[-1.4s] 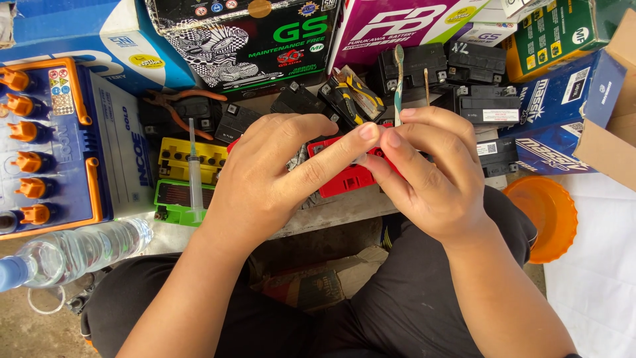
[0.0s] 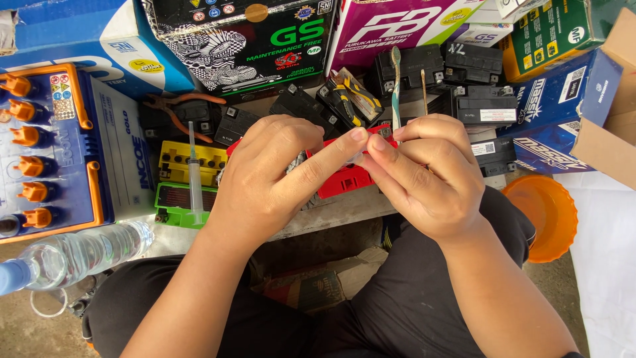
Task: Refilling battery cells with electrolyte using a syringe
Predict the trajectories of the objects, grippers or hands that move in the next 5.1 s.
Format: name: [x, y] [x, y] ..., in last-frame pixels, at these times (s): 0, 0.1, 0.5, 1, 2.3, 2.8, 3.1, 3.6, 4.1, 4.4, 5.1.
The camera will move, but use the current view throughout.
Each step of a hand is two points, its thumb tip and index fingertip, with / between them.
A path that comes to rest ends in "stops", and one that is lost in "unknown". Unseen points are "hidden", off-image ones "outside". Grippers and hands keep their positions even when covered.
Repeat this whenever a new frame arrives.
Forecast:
left hand: [341, 165]/[361, 137] [342, 168]/[360, 138] [330, 168]/[363, 139] [340, 170]/[367, 143] [348, 162]/[366, 132] [353, 162]/[368, 132] stops
right hand: [360, 148]/[369, 142] [360, 150]/[369, 142] [368, 152]/[383, 144] [364, 151]/[381, 149] [363, 148]/[375, 142] [363, 148]/[374, 143] [362, 147]/[375, 144] [365, 141]/[374, 138] [359, 143]/[372, 138] [360, 140]/[369, 139] [361, 145]/[363, 147]

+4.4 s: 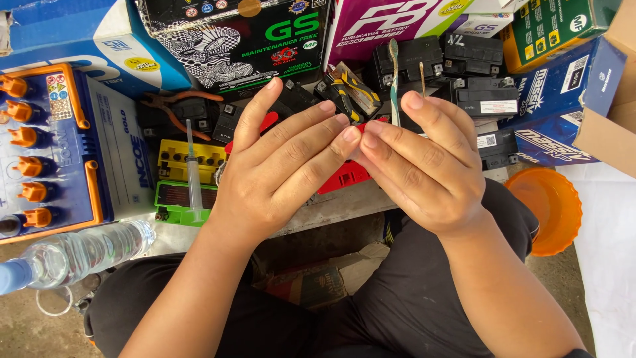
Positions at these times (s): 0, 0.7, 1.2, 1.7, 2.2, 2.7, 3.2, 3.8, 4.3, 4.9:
clear plastic syringe without needle: hidden hidden hidden hidden [347, 160] [366, 152] [470, 146] [583, 244] [589, 264] [567, 251]
left hand: [348, 156]/[355, 129] [347, 155]/[351, 140] [347, 155]/[351, 144] [347, 157]/[349, 148] [328, 180]/[328, 113] [329, 213]/[328, 115] [321, 213]/[325, 120] [506, 325]/[549, 311] [533, 270]/[538, 272] [523, 255]/[534, 250]
right hand: [354, 136]/[362, 134] [355, 141]/[357, 143] [356, 143]/[357, 146] [357, 147]/[357, 151] [348, 170]/[342, 138] [360, 165]/[376, 132] [460, 159]/[480, 145] [549, 250]/[560, 251] [569, 265]/[576, 262] [562, 256]/[575, 254]

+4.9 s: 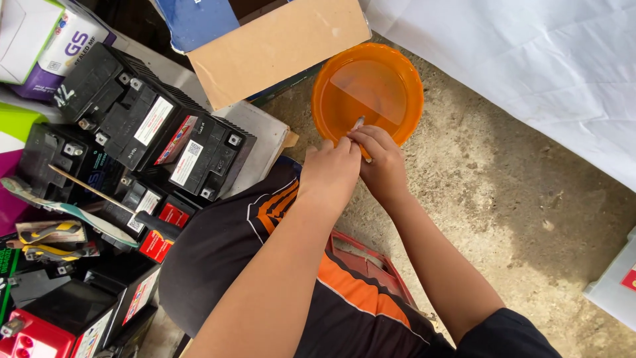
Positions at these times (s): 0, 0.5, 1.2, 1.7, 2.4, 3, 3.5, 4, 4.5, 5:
clear plastic syringe without needle: [357, 127] [357, 127] [355, 127] [352, 129] [354, 128] [355, 126] [357, 127] [365, 133] [374, 140] [330, 169]
left hand: [342, 165]/[349, 146] [345, 162]/[353, 148] [340, 167]/[348, 153] [338, 164]/[347, 156] [346, 160]/[352, 151] [349, 167]/[353, 157] [351, 168]/[354, 163] [352, 192]/[357, 176] [332, 222]/[337, 188] [287, 330]/[292, 304]
right hand: [352, 142]/[350, 133] [354, 141]/[352, 132] [356, 138]/[349, 135] [356, 138]/[351, 139] [365, 133]/[357, 136] [359, 131]/[357, 132] [361, 132]/[359, 132] [369, 133]/[364, 132] [375, 148]/[366, 149] [318, 167]/[313, 159]

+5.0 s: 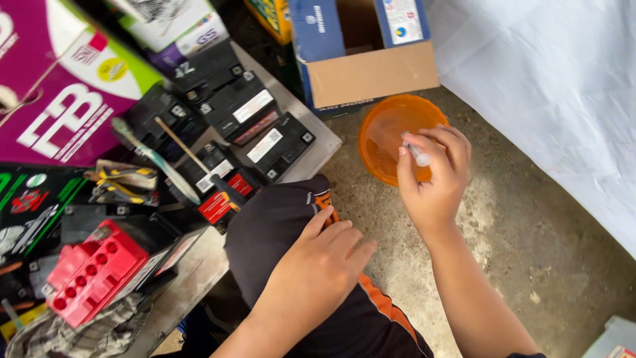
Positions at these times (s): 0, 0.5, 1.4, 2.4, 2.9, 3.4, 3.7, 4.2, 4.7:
clear plastic syringe without needle: [415, 150] [331, 133] outside outside outside outside outside outside outside
left hand: [362, 259]/[371, 239] [224, 354]/[222, 328] outside outside outside outside outside outside outside
right hand: [404, 149]/[408, 139] [317, 150]/[320, 116] outside [3, 324]/outside [7, 312]/outside outside outside outside outside

